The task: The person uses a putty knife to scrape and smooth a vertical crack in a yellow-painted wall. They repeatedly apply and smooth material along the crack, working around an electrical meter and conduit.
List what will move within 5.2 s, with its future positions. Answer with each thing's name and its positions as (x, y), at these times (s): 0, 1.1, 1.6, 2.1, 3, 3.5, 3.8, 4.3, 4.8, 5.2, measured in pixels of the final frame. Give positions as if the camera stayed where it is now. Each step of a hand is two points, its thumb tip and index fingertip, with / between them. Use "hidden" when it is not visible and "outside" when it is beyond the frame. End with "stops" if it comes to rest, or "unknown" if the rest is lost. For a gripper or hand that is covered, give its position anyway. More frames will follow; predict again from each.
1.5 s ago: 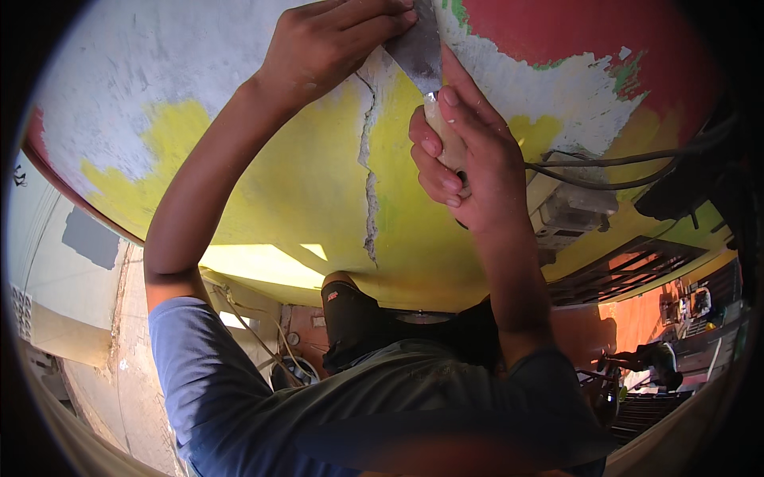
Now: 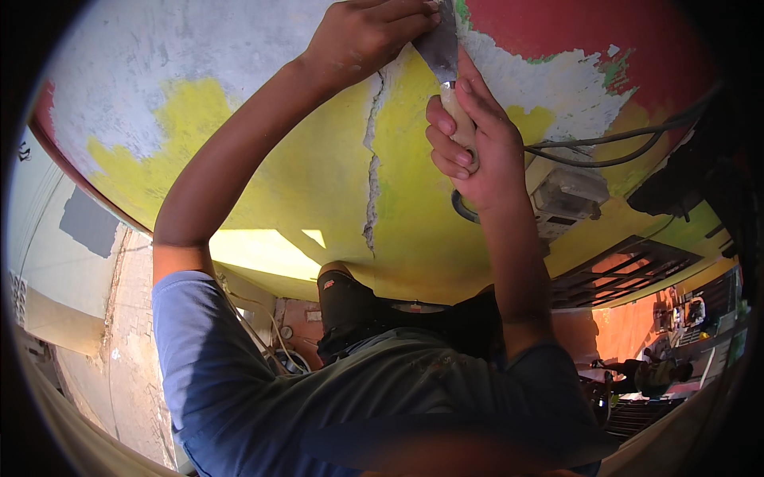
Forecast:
putty knife with pale wooden handle: (446, 81) (457, 91) (449, 86) (452, 79) (452, 48) (467, 71) (461, 60) (459, 53) (463, 91) (465, 83)
left hand: (416, 20)/(434, 11) (434, 22)/(435, 20) (425, 15)/(424, 18) (425, 6)/(426, 7) outside/(427, 1) (429, 12)/(434, 14) (427, 5)/(432, 6) (427, 2)/(427, 6) (442, 19)/(443, 23) (432, 28)/(432, 31)
right hand: (472, 73)/(452, 35) (473, 80)/(455, 45) (471, 78)/(451, 40) (473, 68)/(452, 29) (476, 64)/(456, 33) (488, 81)/(463, 39) (487, 73)/(463, 30) (484, 65)/(460, 24) (483, 81)/(461, 40) (488, 95)/(465, 53)

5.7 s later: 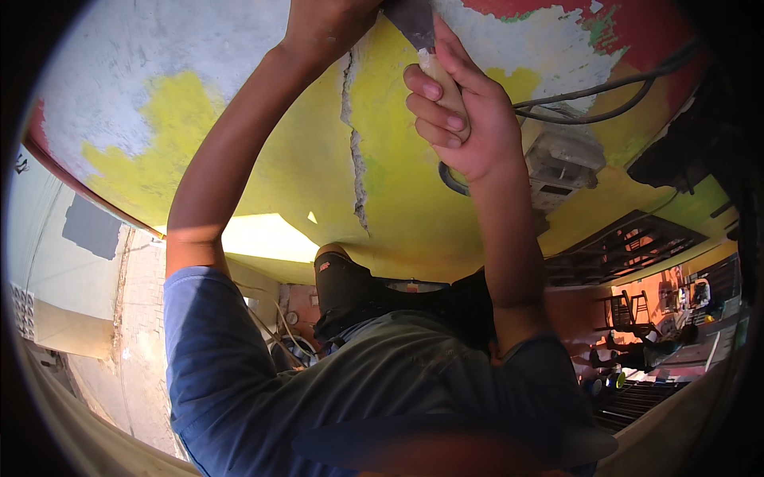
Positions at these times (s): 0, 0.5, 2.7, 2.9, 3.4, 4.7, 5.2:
putty knife with pale wooden handle: (425, 49) (422, 32) (425, 82) (426, 71) (425, 61) (435, 79) (437, 89)
left hand: outside outside (412, 22)/(406, 23) (410, 15)/(410, 15) (412, 6)/(406, 8) (421, 14)/(416, 15) (426, 20)/(429, 17)
right hand: (448, 55)/(426, 18) (449, 41)/(425, 2) (447, 81)/(430, 44) (448, 78)/(435, 42) (451, 64)/(436, 28) (453, 75)/(436, 39) (460, 77)/(442, 41)

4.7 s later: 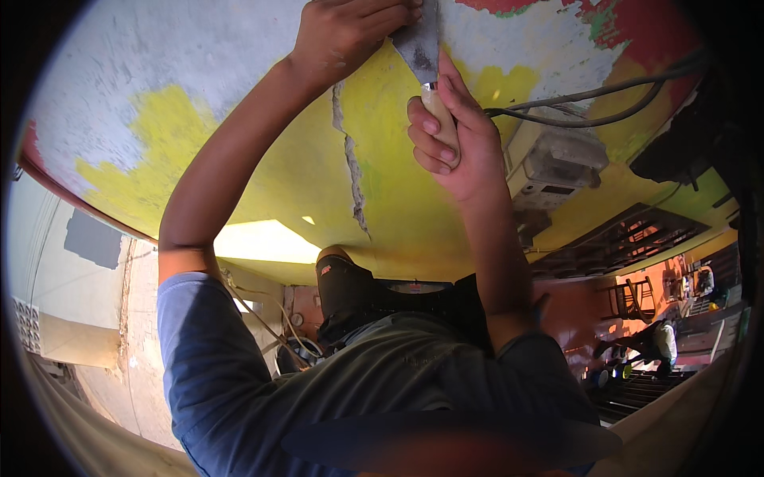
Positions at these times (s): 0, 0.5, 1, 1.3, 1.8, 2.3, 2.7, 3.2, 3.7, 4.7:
putty knife with pale wooden handle: (427, 81) (431, 91) (428, 92) (431, 99) (436, 85) (425, 210) (431, 264) (451, 261) (492, 277) (429, 264)
left hand: (410, 11)/(405, 13) (416, 18)/(418, 15) (411, 24)/(408, 25) (417, 21)/(411, 24) (421, 8)/(415, 12) (381, 203)/(391, 193) (447, 292)/(459, 282) (483, 301)/(490, 291) (447, 312)/(460, 304) (443, 286)/(447, 277)
right hand: (447, 76)/(428, 37) (455, 78)/(434, 39) (447, 90)/(427, 54) (451, 86)/(430, 54) (457, 71)/(439, 31) (435, 224)/(424, 200) (444, 278)/(444, 274) (444, 270)/(444, 267) (500, 293)/(501, 287) (440, 301)/(447, 285)

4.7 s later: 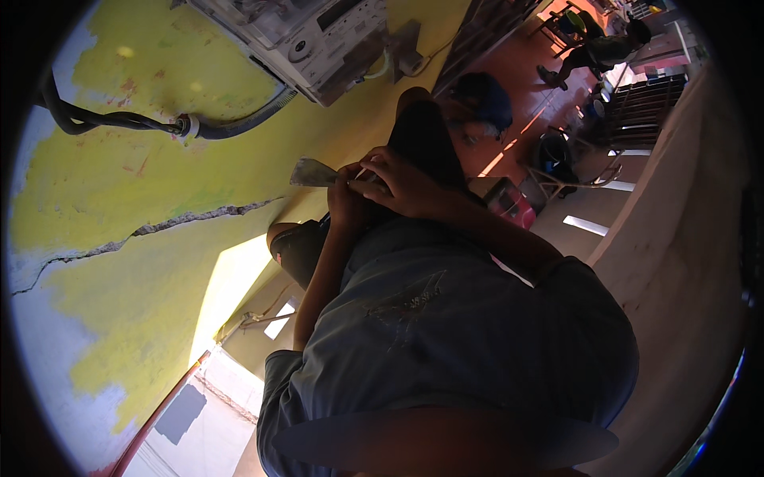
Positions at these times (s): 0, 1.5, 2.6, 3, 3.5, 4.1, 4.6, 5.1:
putty knife with pale wooden handle: (333, 179) (338, 184) (242, 194) (92, 190) (69, 175) (43, 158) (37, 151) (72, 171)
left hand: (367, 182)/(363, 167) (351, 176)/(365, 172) (123, 255)/(117, 234) unknown
right hand: (376, 202)/(368, 179) (375, 206)/(364, 190) (271, 215)/(229, 172) (100, 219)/(80, 127) (63, 198)/(59, 100) unknown

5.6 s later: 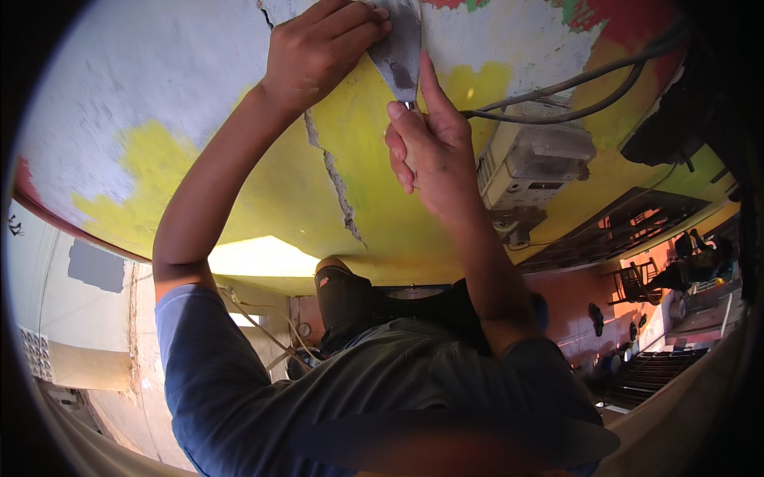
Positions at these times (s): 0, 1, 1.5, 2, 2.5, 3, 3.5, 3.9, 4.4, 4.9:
putty knife with pale wooden handle: (406, 98) (405, 81) (404, 78) (403, 66) (419, 94) (416, 98) (417, 109) (417, 91) (427, 98) (429, 98)
left hand: (361, 44)/(379, 34) (344, 27)/(367, 17) (359, 10)/(352, 19) (363, 4)/(368, 5) (377, 22)/(369, 30) (377, 24)/(378, 28) (382, 31)/(386, 30) (384, 32)/(389, 31) (398, 35)/(400, 35) (399, 30)/(404, 29)
right hand: (393, 120)/(417, 68) (389, 103)/(406, 53) (391, 97)/(408, 48) (389, 87)/(406, 34) (406, 107)/(419, 59) (399, 107)/(420, 64) (400, 111)/(423, 64) (411, 108)/(433, 64) (417, 112)/(436, 68) (418, 110)/(436, 65)

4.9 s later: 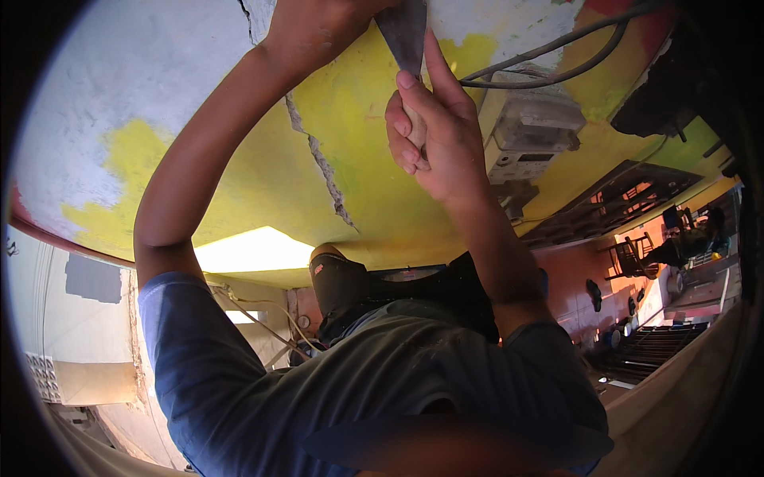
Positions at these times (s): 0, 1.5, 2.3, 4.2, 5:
putty knife with pale wooden handle: (411, 72) (420, 229) (436, 255) (398, 168) (389, 67)
left hand: (377, 8)/(381, 5) (338, 243)/(341, 233) (354, 265)/(352, 262) (365, 161)/(384, 146) (356, 22)/(373, 7)
right hand: (400, 84)/(417, 40) (430, 245)/(424, 227) (450, 269)/(446, 258) (402, 216)/(404, 161) (371, 109)/(397, 43)

